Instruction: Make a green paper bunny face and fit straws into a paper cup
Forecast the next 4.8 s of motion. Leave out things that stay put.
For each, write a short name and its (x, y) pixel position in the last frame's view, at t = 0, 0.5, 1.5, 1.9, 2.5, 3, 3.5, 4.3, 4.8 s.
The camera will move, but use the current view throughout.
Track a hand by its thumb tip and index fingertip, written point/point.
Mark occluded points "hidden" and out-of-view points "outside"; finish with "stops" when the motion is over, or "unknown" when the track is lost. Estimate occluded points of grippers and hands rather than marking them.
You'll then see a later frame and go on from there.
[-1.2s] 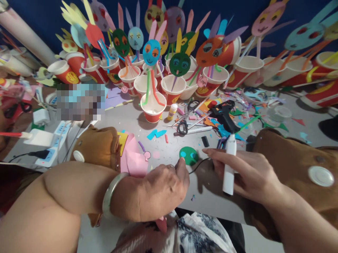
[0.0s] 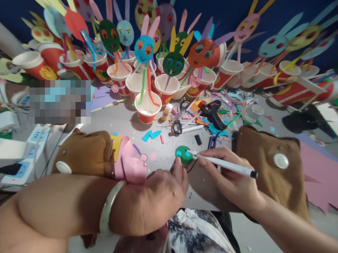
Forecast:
white marker pen with black end: (224, 164) (213, 160) (206, 164) (204, 164) (205, 164) (204, 165) (204, 165) (204, 163) (207, 166)
right hand: (202, 158)/(201, 156) (196, 155)/(197, 152) (192, 158)/(193, 158) (192, 159)/(192, 158) (192, 159)/(192, 158) (192, 160)/(192, 158) (192, 159)/(193, 159) (191, 158)/(192, 158) (194, 159)/(195, 159)

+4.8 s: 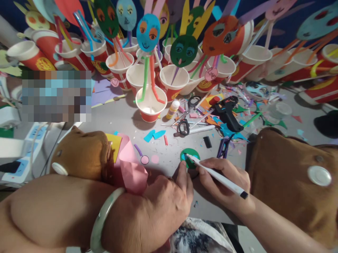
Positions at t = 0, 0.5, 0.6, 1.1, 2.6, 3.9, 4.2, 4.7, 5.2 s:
white marker pen with black end: (218, 176) (217, 176) (218, 176) (217, 174) (220, 178) (230, 176) stops
right hand: (201, 165)/(203, 166) (201, 166)/(203, 166) (201, 166)/(203, 167) (201, 166)/(203, 166) (202, 166)/(204, 169) (211, 162)/(214, 167) stops

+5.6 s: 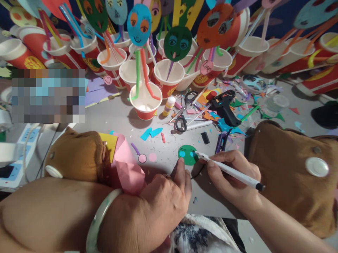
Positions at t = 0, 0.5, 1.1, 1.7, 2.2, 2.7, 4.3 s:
white marker pen with black end: (230, 171) (229, 169) (229, 169) (231, 169) (233, 169) (245, 181) (221, 175)
right hand: (210, 158)/(213, 162) (209, 158)/(212, 162) (209, 157)/(213, 161) (212, 157)/(214, 162) (213, 157)/(216, 163) (217, 170)/(222, 166) (204, 164)/(205, 165)

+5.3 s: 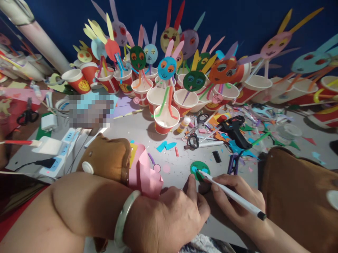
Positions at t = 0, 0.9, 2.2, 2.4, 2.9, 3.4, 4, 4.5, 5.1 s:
white marker pen with black end: (231, 193) (230, 192) (237, 196) (238, 198) (238, 199) (235, 198) (238, 198) (236, 196) (233, 194)

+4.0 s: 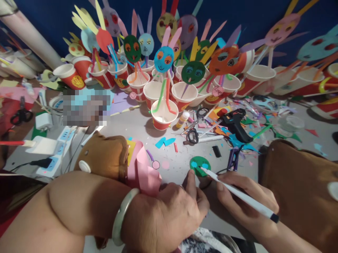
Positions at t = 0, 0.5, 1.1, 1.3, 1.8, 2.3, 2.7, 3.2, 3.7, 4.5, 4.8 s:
white marker pen with black end: (239, 193) (236, 192) (234, 190) (232, 190) (231, 191) (232, 194) (231, 193) (230, 192) (228, 193) (230, 193) (227, 195)
left hand: (186, 198)/(195, 186) (187, 200)/(195, 186) (187, 200)/(195, 188) (187, 200)/(195, 188) (187, 200)/(195, 186) (188, 201)/(195, 187) (187, 200)/(196, 186) (190, 201)/(196, 186) (187, 200)/(196, 187) (190, 204)/(196, 186) (191, 206)/(198, 186)

